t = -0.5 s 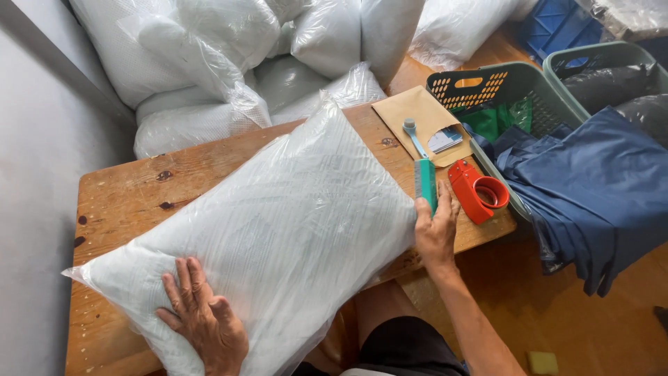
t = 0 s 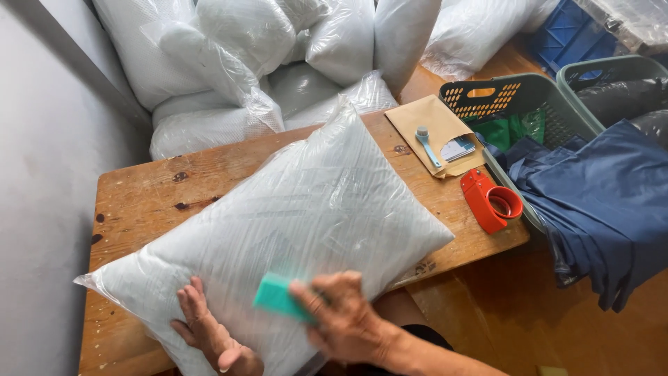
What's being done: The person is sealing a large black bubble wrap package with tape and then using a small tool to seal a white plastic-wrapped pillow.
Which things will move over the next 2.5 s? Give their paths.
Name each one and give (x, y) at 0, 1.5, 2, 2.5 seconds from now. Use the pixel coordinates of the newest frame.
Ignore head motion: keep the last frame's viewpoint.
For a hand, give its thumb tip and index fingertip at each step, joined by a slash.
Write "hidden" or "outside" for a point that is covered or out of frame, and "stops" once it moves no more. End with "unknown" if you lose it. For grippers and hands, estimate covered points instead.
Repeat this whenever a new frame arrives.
teal hand brush: (286, 298) (325, 158) (251, 227) (202, 262)
left hand: (224, 365)/(185, 289) (274, 373)/(202, 317) (272, 368)/(207, 315) (286, 357)/(216, 316)
right hand: (317, 315)/(303, 279) (333, 185)/(331, 145) (276, 245)/(255, 211) (221, 279)/(211, 242)

